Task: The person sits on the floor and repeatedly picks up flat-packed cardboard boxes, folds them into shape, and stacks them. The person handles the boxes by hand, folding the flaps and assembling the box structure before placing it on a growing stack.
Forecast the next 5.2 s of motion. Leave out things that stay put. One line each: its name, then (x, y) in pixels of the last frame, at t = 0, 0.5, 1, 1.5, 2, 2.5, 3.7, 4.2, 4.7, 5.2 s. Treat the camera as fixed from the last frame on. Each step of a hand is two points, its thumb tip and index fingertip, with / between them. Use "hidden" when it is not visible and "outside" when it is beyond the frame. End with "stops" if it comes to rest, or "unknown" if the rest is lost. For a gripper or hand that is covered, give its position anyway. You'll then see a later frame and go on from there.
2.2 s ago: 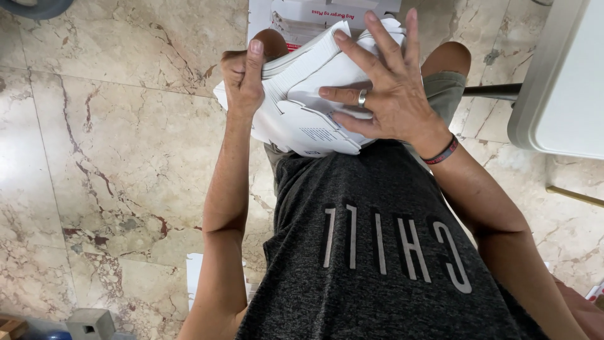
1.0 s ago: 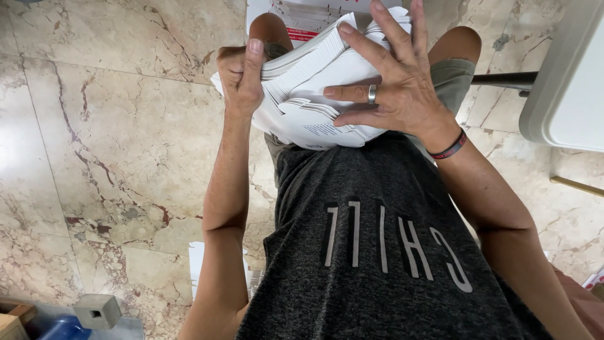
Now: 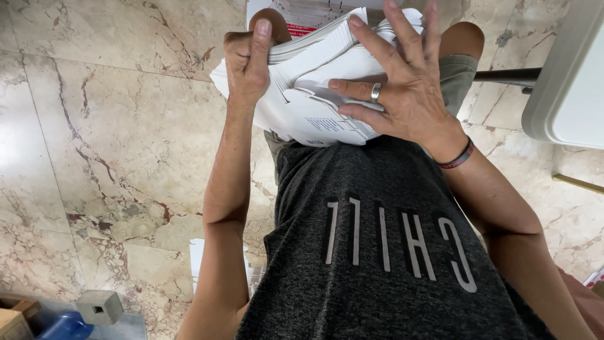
stack of flat white burger box blanks: (316, 85) (318, 85) (330, 79) (334, 82) (368, 68) outside outside outside outside outside
left hand: (266, 28)/(257, 68) (263, 30)/(255, 71) outside/(316, 14) (250, 31)/(220, 37) (255, 59)/(238, 37) outside outside outside outside outside
right hand: (336, 112)/(322, 79) (336, 107)/(323, 82) (382, 63)/(444, 2) (398, 89)/(453, 52) (473, 94)/(471, 94) outside outside outside outside outside

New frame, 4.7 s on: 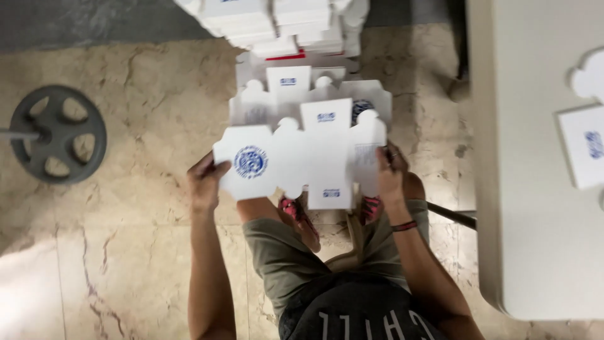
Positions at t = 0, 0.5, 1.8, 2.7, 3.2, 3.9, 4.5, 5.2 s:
stack of flat white burger box blanks: (302, 159) (309, 115) (312, 114) (313, 124) stops
single flat white burger box blank: (587, 132) (587, 132) (587, 132) outside outside outside outside hidden
left hand: (232, 163)/(220, 148) (244, 116)/(234, 100) (251, 121)/(241, 113) (599, 301)/outside (603, 314)/outside (598, 311)/outside (589, 306)/(599, 276) (451, 273)/(441, 242)
right hand: (380, 148)/(380, 142) (382, 104)/(381, 96) (362, 104)/(389, 107) outside outside outside outside (603, 322)/(594, 305)

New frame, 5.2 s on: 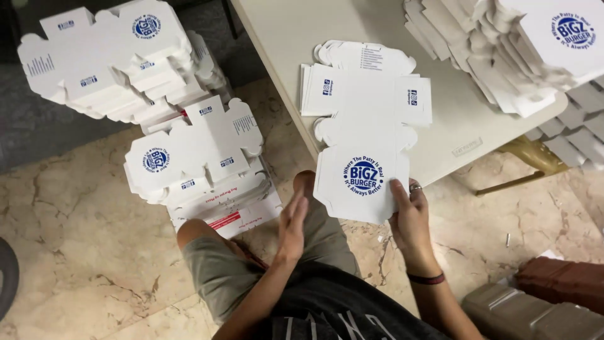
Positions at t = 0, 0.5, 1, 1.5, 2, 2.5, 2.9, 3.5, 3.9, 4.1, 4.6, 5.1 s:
stack of flat white burger box blanks: (363, 127) (358, 130) (345, 117) (355, 108) (367, 102) (388, 112) (383, 105) (376, 98) (383, 88) (324, 174) (198, 266) (217, 246)
left hand: (303, 198)/(301, 186) (340, 198)/(335, 193) (311, 163)/(307, 159) (297, 148)/(290, 143) (273, 161)/(265, 141) (275, 114)/(232, 69) (276, 119)/(245, 76) (274, 117)/(245, 77) (294, 134)/(293, 146) (191, 180)/(204, 185) (136, 234)/(148, 227) (133, 282)/(141, 268)
right hand: (395, 177)/(398, 175) (394, 148)/(413, 163) (389, 60)/(397, 63) (403, 70)/(426, 63) (465, 57)/(489, 78) (497, 119)/(555, 83) (501, 122)/(567, 60) (492, 109)/(506, 88) (480, 101)/(500, 82) (445, 111)/(493, 38) (216, 180)/(208, 179) (204, 200)/(236, 184)

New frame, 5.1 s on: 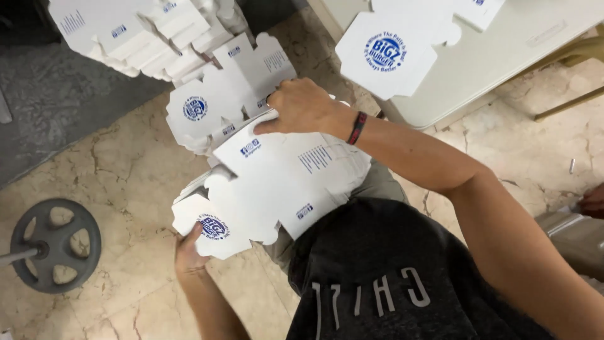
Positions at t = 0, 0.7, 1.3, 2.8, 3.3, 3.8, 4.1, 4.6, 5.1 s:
stack of flat white burger box blanks: (269, 184) (294, 202) (295, 197) (287, 193) (287, 200) (285, 192) (278, 195) (277, 200) (275, 209)
left hand: (200, 217)/(204, 207) (230, 165)/(255, 188) (202, 177)/(231, 199) (178, 180)/(215, 203) (173, 187)/(209, 208) (177, 176)/(212, 204) (174, 174)/(206, 199) (174, 186)/(209, 205) (165, 203)/(208, 216)
right hand: (255, 131)/(283, 116) (264, 184)/(271, 166) (324, 182)/(320, 180) (313, 197)/(308, 183) (306, 197)/(279, 169) (298, 203)/(287, 183) (290, 206)/(281, 185) (291, 215)/(280, 192) (297, 223)/(281, 196)

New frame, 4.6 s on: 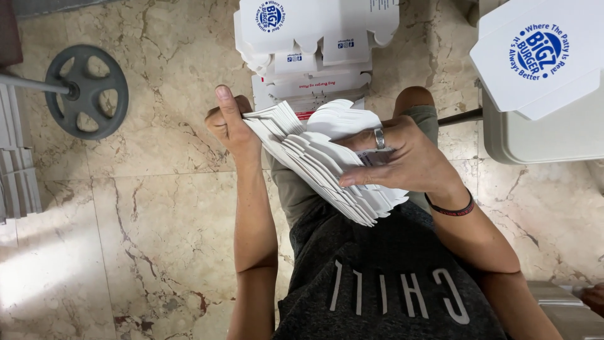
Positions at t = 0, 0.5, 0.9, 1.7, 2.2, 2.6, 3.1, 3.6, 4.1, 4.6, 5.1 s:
stack of flat white burger box blanks: (323, 159) (320, 168) (313, 179) (319, 177) (320, 176) (321, 175) (323, 167) (326, 166) (327, 161) (334, 164) (328, 170)
left hand: (221, 93)/(247, 128) (207, 108)/(244, 140) (200, 117)/(234, 147) (223, 96)/(234, 135) (229, 92)/(243, 134) (231, 92)/(242, 132) (237, 90)/(246, 131) (240, 88)/(248, 130) (244, 89)/(249, 132) (237, 101)/(243, 147) (228, 97)/(233, 140)
right hand: (336, 185)/(335, 155) (340, 196)/(337, 161) (337, 219)/(331, 169) (335, 221)/(333, 170) (339, 225)/(327, 170) (346, 213)/(334, 166) (350, 201)/(340, 160) (353, 194)/(349, 160) (378, 155)/(398, 184) (356, 190)/(354, 133) (341, 205)/(340, 141)

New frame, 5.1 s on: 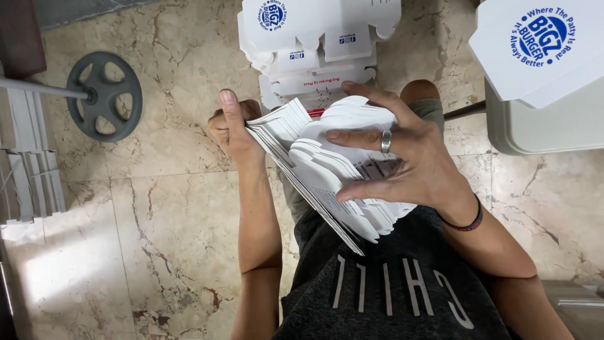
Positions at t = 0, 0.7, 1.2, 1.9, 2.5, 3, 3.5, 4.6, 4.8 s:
stack of flat white burger box blanks: (326, 165) (325, 162) (324, 160) (328, 159) (326, 164) (333, 158) (349, 162) (354, 154) (352, 159)
left hand: (227, 96)/(234, 138) (228, 95)/(238, 136) (236, 90)/(244, 133) (248, 89)/(252, 137) (243, 90)/(247, 135) (274, 68)/(262, 118) (359, 76)/(344, 93) (353, 116)/(342, 91) (272, 137)/(243, 133)
right hand: (337, 199)/(334, 136) (337, 196)/(334, 138) (346, 181)/(340, 131) (346, 185)/(335, 133) (336, 195)/(327, 142) (364, 134)/(355, 124) (382, 137)/(387, 141) outside (403, 161)/(432, 142)

